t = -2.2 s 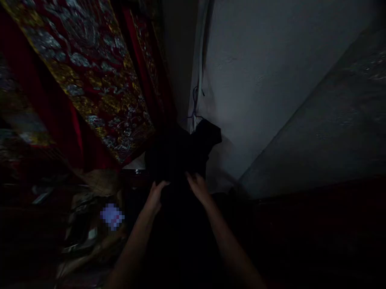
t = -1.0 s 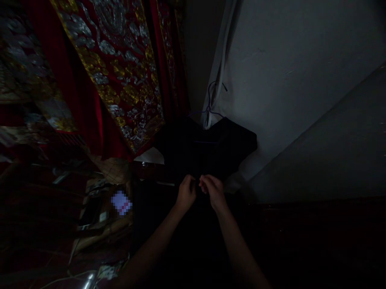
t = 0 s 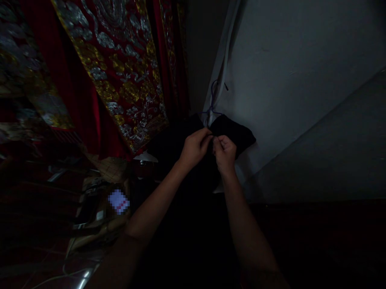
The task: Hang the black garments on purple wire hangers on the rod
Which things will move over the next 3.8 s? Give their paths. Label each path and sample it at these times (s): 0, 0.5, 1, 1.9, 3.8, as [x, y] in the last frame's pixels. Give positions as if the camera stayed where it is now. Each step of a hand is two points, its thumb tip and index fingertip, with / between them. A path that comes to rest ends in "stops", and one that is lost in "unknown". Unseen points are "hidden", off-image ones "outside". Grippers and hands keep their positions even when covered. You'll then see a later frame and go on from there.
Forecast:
black short-sleeved garment: [198, 173] [198, 173] [194, 173] [198, 183] [204, 167]
left hand: [211, 137]/[213, 138] [214, 130]/[215, 133] [159, 153]/[159, 158] [193, 176]/[192, 176] [176, 119]/[177, 121]
right hand: [214, 136]/[214, 144] [209, 143]/[210, 148] [201, 173]/[202, 181] [212, 141]/[207, 139] [279, 129]/[249, 128]

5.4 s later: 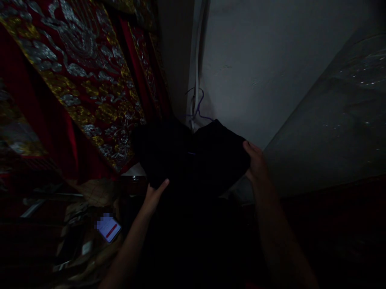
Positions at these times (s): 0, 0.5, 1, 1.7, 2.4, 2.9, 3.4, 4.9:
black short-sleeved garment: [190, 177] [183, 178] [180, 181] [193, 179] [196, 181] [184, 174] [188, 207] [192, 195]
purple wire hanger: [195, 128] [197, 134] [197, 134] [197, 134] [197, 134] [197, 134] [197, 134] [206, 140]
left hand: [167, 180]/[163, 173] [176, 198]/[172, 192] unknown
right hand: [242, 141]/[236, 140] [196, 186]/[193, 192] [188, 192]/[186, 194] [192, 174]/[192, 181] [202, 146]/[201, 154] [191, 175]/[190, 182] [185, 186]/[186, 175] [217, 156]/[218, 161]

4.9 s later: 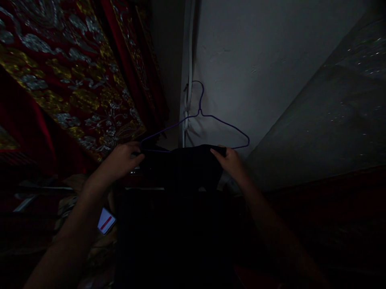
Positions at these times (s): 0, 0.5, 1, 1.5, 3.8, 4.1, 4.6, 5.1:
black short-sleeved garment: [184, 189] [188, 187] [198, 179] [191, 173] [192, 176] [188, 174] [187, 171] [185, 171]
purple wire hanger: [198, 132] [195, 134] [192, 130] [191, 128] hidden [186, 123] stops
left hand: [144, 153]/[143, 158] [156, 131]/[164, 125] [156, 127]/[158, 121] [156, 126]/[157, 126] [181, 173]/[184, 166] [180, 181]/[179, 180] [182, 186]/[173, 175] [185, 187]/[181, 180]
right hand: [211, 149]/[212, 154] [213, 164]/[216, 144] unknown

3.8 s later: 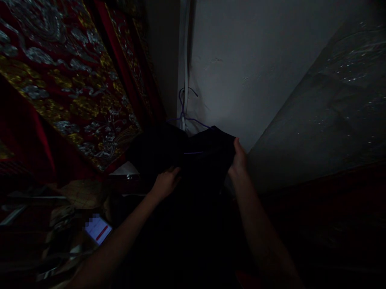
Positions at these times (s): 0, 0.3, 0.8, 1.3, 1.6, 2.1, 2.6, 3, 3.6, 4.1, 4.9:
black short-sleeved garment: [190, 181] [186, 179] [185, 176] [184, 175] [184, 172] [183, 176] [181, 174] [177, 173] [185, 200] [178, 188] [176, 185]
left hand: [179, 178]/[183, 171] [178, 186]/[177, 185] [181, 191]/[171, 180] [184, 192]/[179, 185] [195, 189]/[194, 180] [174, 129]/[176, 130] [141, 148]/[143, 147] [164, 170]/[166, 166] [181, 181]/[184, 170] [152, 178]/[153, 179] [151, 138]/[156, 130]

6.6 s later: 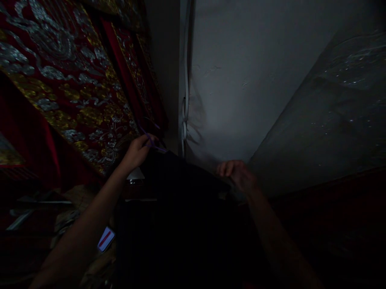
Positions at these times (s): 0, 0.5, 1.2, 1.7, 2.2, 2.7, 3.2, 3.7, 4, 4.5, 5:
black short-sleeved garment: [181, 193] [183, 194] [186, 174] [176, 179] [178, 180] [184, 182] [186, 181] [187, 183] [186, 181] stops
purple wire hanger: [158, 145] [165, 151] [186, 128] [189, 136] stops
left hand: [155, 139]/[159, 142] [199, 153]/[204, 158] [159, 172]/[157, 166] [160, 182]/[159, 180] [167, 204]/[164, 195] [180, 204]/[184, 201] [182, 208]/[185, 207] [188, 206]/[189, 207] [184, 202]/[186, 202] [176, 171]/[178, 160] [182, 147]/[183, 148]
right hand: [236, 161]/[229, 173] [200, 157]/[198, 159] [244, 138]/[235, 140] [185, 183]/[186, 190] [182, 200]/[182, 209] [181, 200]/[184, 207] [189, 186]/[188, 193] [189, 154]/[187, 161] [191, 155]/[189, 163] [189, 158]/[187, 165] [191, 162]/[190, 168]

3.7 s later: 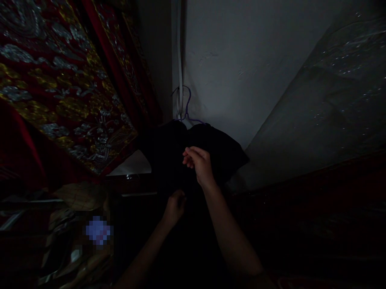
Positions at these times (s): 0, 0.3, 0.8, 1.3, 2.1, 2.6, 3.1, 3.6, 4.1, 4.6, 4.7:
black short-sleeved garment: [183, 177] [182, 175] [180, 173] [180, 173] [185, 170] [177, 177] [182, 205] [191, 196] [185, 189] [181, 189] [176, 184]
purple wire hanger: [186, 127] [186, 127] [186, 127] [186, 127] [186, 127] [186, 127] [186, 127] [186, 127] [186, 127] [190, 139] [189, 139]
left hand: [184, 199]/[185, 200] [181, 195]/[182, 195] [172, 166]/[173, 154] [177, 140]/[178, 141] [141, 134]/[141, 136] unknown
right hand: [185, 147]/[183, 155] [186, 149]/[185, 157] [184, 151]/[182, 158] [187, 156]/[185, 161] [190, 171]/[189, 179] [184, 180]/[183, 187] [182, 188]/[184, 177] [193, 154]/[193, 151] [205, 146]/[212, 154] [200, 152]/[205, 161] [196, 156]/[196, 161]

